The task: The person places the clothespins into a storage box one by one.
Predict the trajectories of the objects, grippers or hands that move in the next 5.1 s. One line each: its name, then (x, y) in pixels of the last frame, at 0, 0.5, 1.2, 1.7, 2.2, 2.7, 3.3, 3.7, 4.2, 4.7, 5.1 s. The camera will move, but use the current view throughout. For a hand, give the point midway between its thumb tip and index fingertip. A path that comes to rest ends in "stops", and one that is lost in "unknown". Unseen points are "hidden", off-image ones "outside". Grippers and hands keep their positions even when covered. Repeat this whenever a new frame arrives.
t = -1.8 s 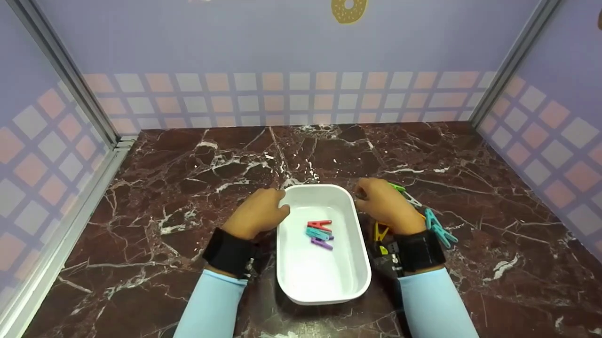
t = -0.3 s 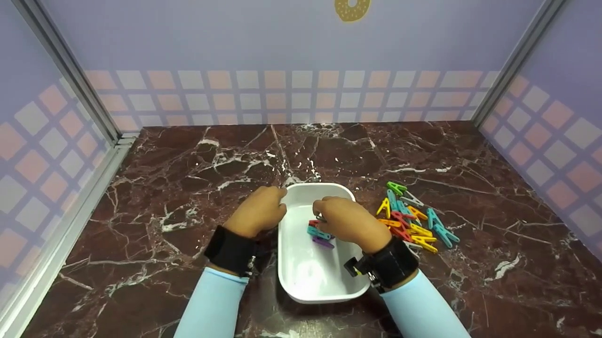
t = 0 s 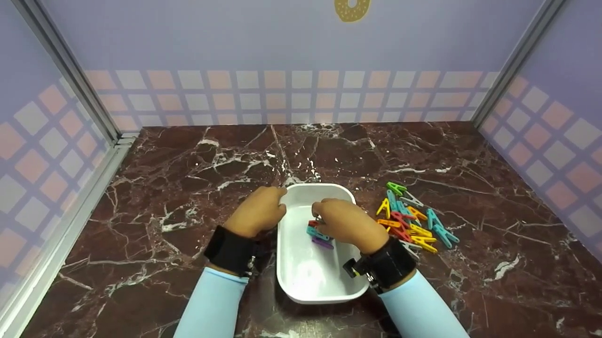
yellow clothespin: (384, 207) (384, 207) hidden hidden hidden (365, 204) (364, 203) (361, 203) (360, 199) (363, 193) (340, 196)
right hand: (314, 221) (310, 214) (331, 191) (372, 190) (366, 199) (356, 205) (358, 202) (353, 202) (360, 200) (361, 192) (338, 197)

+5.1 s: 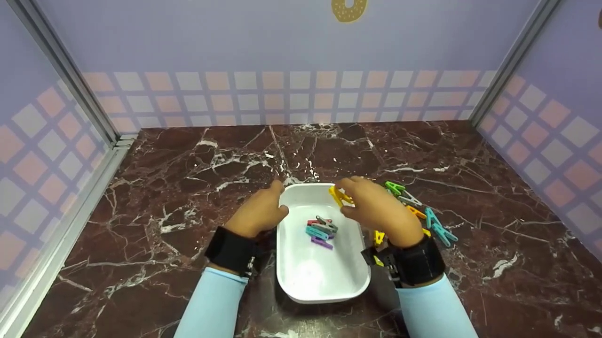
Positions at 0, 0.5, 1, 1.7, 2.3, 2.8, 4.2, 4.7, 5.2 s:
yellow clothespin: (339, 196) (322, 214) (310, 226) stops
orange clothespin: (387, 223) (387, 223) (387, 223) (387, 223) (387, 223) hidden hidden hidden (365, 213)
right hand: (336, 197) (320, 213) (313, 227) (315, 222) (315, 222) (313, 210) (374, 219) (362, 207) (360, 206)

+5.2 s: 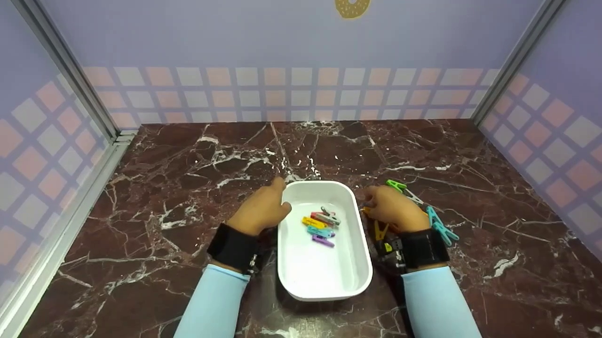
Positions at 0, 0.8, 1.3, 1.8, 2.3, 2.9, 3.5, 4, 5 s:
orange clothespin: (367, 211) (367, 208) (366, 200) (364, 193) (346, 195) (331, 204) (321, 210) (321, 220) (325, 223)
right hand: (362, 204) (363, 207) (363, 199) (359, 192) (341, 192) (324, 202) (318, 210) (320, 220) (318, 213)

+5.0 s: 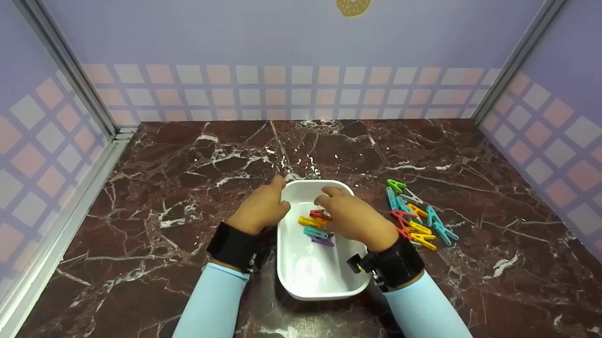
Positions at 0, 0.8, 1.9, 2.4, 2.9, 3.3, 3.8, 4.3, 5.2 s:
yellow clothespin: (379, 234) (379, 234) hidden hidden (367, 198) (367, 193) (357, 192) (328, 206) (319, 218)
right hand: (318, 212) (372, 194) (354, 205) (360, 211) (359, 201) (361, 194) (348, 192) (320, 207) (317, 217)

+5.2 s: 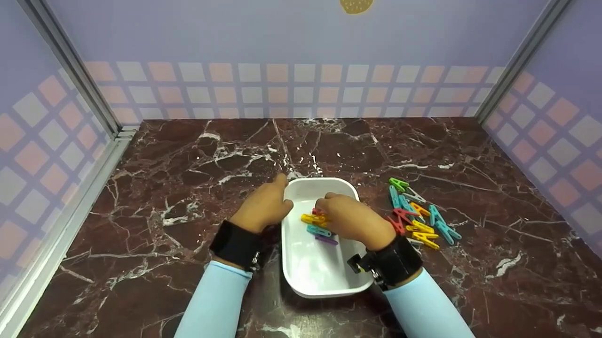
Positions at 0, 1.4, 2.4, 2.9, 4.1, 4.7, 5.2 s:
yellow clothespin: (322, 217) (338, 224) stops
teal clothespin: (394, 195) hidden (382, 192) (379, 194) (371, 202) (364, 183) (344, 188)
right hand: (320, 215) (337, 194) (372, 190) (371, 195) (365, 204) (358, 182) (334, 187)

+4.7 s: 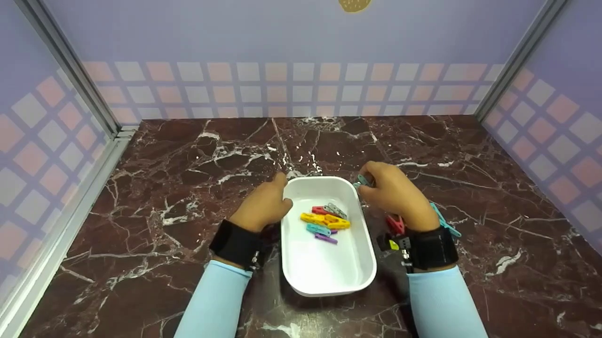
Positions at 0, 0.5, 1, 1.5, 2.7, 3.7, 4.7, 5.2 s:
teal clothespin: (363, 181) (343, 186) (330, 198) (325, 210) (330, 213) stops
teal clothespin: hidden hidden (401, 202) (401, 202) (401, 202) hidden hidden (387, 205)
right hand: (358, 181) (334, 186) (318, 197) (318, 210) (314, 203) (381, 180) (381, 191) (380, 203)

